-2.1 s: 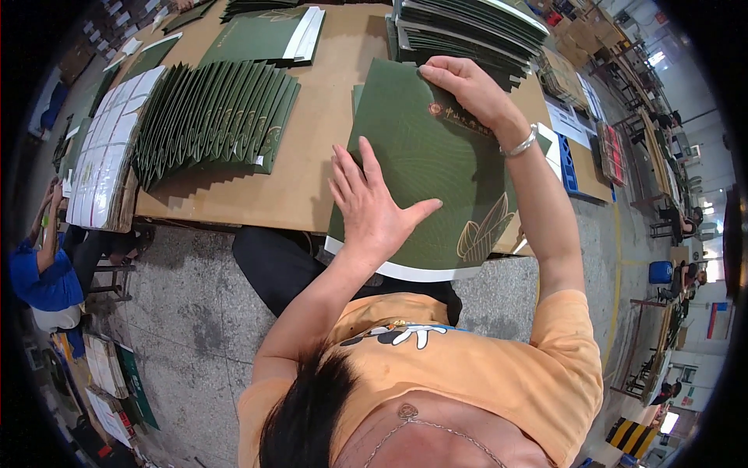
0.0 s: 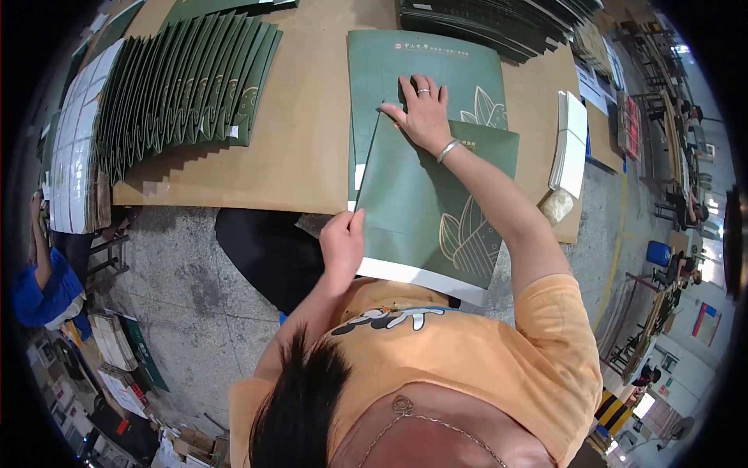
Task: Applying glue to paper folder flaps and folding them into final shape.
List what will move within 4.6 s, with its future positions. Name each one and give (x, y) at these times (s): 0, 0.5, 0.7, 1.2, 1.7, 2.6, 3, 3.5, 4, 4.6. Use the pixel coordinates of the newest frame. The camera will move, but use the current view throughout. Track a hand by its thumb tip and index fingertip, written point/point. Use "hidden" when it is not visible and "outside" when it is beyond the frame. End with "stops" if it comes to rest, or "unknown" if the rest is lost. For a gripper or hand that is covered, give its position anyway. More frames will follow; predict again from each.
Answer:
green paper folder with gold leaf print and white flaps: (432, 205) (431, 186) (433, 184) (428, 168) (426, 165) (432, 170) (419, 170) (417, 166) (429, 155) (423, 162)
left hand: (363, 215)/(353, 227) (376, 186)/(362, 177) (404, 150)/(395, 118) (398, 135)/(380, 104) (395, 130)/(377, 98) (406, 121)/(387, 88) (393, 149)/(384, 121) (345, 231)/(367, 209) (366, 213)/(365, 198) (360, 220)/(368, 184)
right hand: (384, 111)/(405, 82) (371, 97)/(400, 66) (385, 85)/(403, 67) (481, 85)/(489, 97) (477, 197)/(481, 199) (449, 117)/(473, 94) (449, 186)/(472, 161) (456, 184)/(473, 172) (496, 233)/(486, 209) (492, 224)/(488, 209)

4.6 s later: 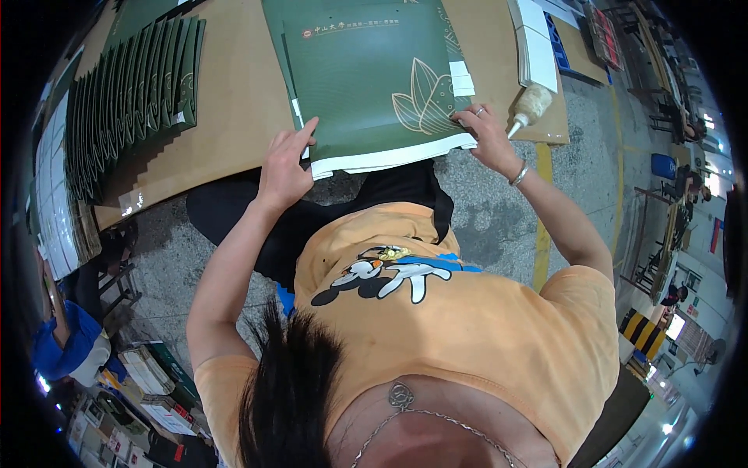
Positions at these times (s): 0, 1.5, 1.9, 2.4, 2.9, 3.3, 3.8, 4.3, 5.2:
green paper folder with gold leaf print and white flaps: (369, 84) (362, 72) (364, 73) (369, 67) (374, 62) (369, 67) (372, 67) (372, 67) (377, 71)
left hand: (320, 159)/(316, 120) (363, 113)/(337, 73) (362, 115)/(328, 73) (317, 127)/(305, 138) (328, 111)/(309, 134) (313, 120)/(303, 124) (303, 116)/(297, 116) (308, 118)/(297, 114) (312, 112)/(304, 108)
right hand: (468, 133)/(457, 117) (402, 102)/(407, 64) (403, 105)/(407, 65) (448, 98)/(475, 98) (453, 103)/(463, 110) (451, 110)/(464, 107) (454, 106)/(467, 91) (459, 111)/(467, 107) (449, 114)/(457, 122)

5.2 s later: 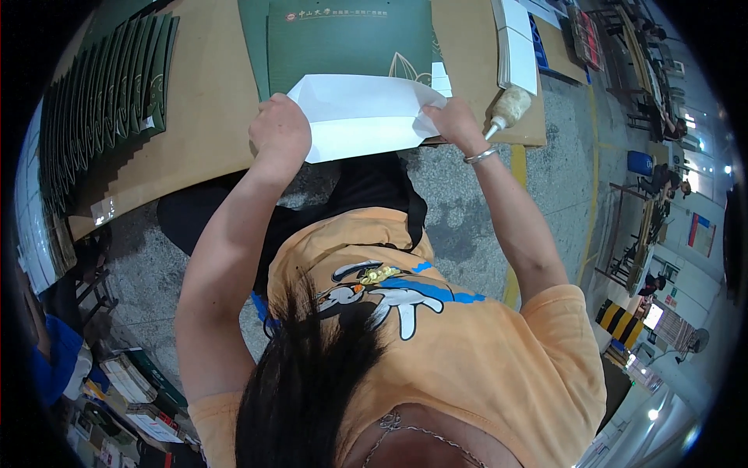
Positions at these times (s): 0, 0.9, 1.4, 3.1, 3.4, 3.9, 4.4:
green paper folder with gold leaf print and white flaps: (351, 70) (353, 74) (356, 77) (362, 80) (358, 79) (350, 81) (342, 84)
left hand: (283, 115)/(274, 110) (352, 105)/(312, 70) (350, 107)/(318, 73) stops
right hand: (423, 115)/(431, 122) (396, 92)/(434, 67) (401, 92)/(429, 72) (433, 127)/(445, 122) (387, 100)/(424, 69) (436, 90)/(457, 72) (364, 108)/(381, 69)

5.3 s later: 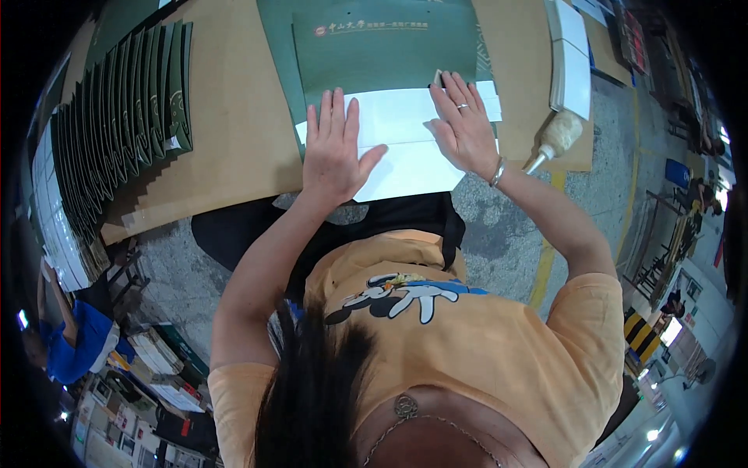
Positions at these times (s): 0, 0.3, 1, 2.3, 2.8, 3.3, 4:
green paper folder with gold leaf print and white flaps: (388, 94) (382, 95) (378, 101) (380, 103) (382, 105) (377, 90) (368, 81)
left hand: (378, 147)/(353, 102) (336, 123)/(329, 89) (313, 125)/(316, 118) (356, 180)/(335, 135) (330, 197)/(328, 169) (325, 175)/(327, 162) (307, 147)/(305, 125)
right hand: (432, 119)/(435, 85) (474, 107)/(467, 91) (453, 126)/(451, 114) (412, 171)/(424, 127) (433, 158)/(448, 133) (452, 166)/(451, 156) (515, 106)/(532, 96)

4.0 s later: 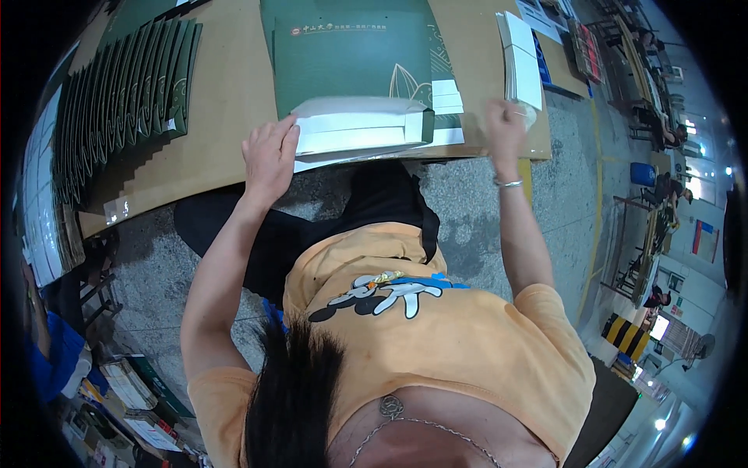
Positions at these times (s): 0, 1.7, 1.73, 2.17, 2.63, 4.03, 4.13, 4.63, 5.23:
green paper folder with gold leaf print and white flaps: (353, 80) (364, 93) (364, 93) (367, 93) hidden hidden (371, 103) hidden hidden
plastic glue bottle with nozzle: (521, 117) (363, 77) (364, 76) (371, 76) (358, 119) (409, 137) (418, 137) (453, 140) (484, 136)
left hand: (295, 137)/(294, 117) (320, 154)/(320, 128) (319, 154)/(320, 127) (313, 159)/(319, 127) unknown
right hand: (480, 104)/(495, 97) (342, 100)/(369, 63) (343, 99)/(370, 64) (353, 96)/(379, 64) (343, 138)/(363, 103) (393, 152)/(410, 122) (402, 150)/(419, 122) (437, 150)/(455, 126) (470, 144)/(486, 127)

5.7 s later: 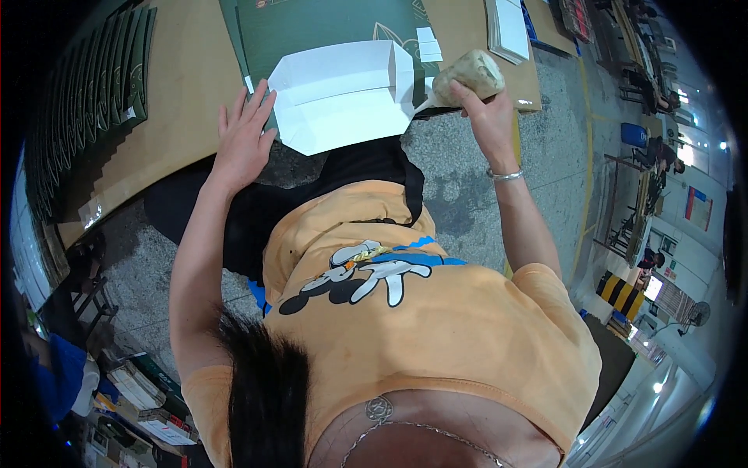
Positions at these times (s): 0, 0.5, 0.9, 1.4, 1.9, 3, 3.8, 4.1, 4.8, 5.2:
green paper folder with gold leaf print and white flaps: hidden (333, 57) (331, 55) (330, 53) (332, 53) (330, 44) (319, 39) (325, 39) (188, 15) (134, 60)
plastic glue bottle with nozzle: (466, 80) (464, 33) (459, 22) (496, 51) (495, 65) stops
right hand: (454, 84)/(470, 72) (449, 39)/(463, 31) (440, 29)/(463, 17) (494, 37)/(495, 52) (417, 69)/(414, 53) (387, 107)/(401, 88) (381, 80)/(421, 70) (395, 75)/(427, 43) (250, 11)/outside (150, 95)/(167, 71)

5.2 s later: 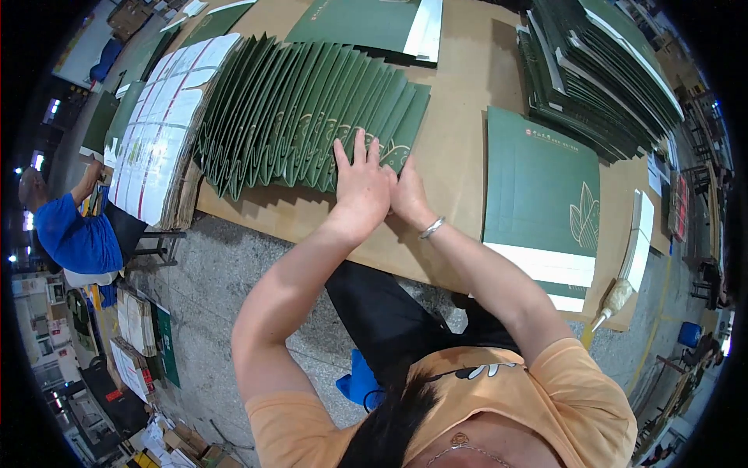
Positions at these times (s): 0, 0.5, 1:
green paper folder with gold leaf print and white flaps: (395, 131) (397, 144) (414, 150)
left hand: (386, 184)/(380, 163) (349, 111)/(313, 87) (460, 181)/(441, 137)
right hand: (382, 171)/(402, 159) (386, 185)/(403, 167) (539, 251)/(550, 235)

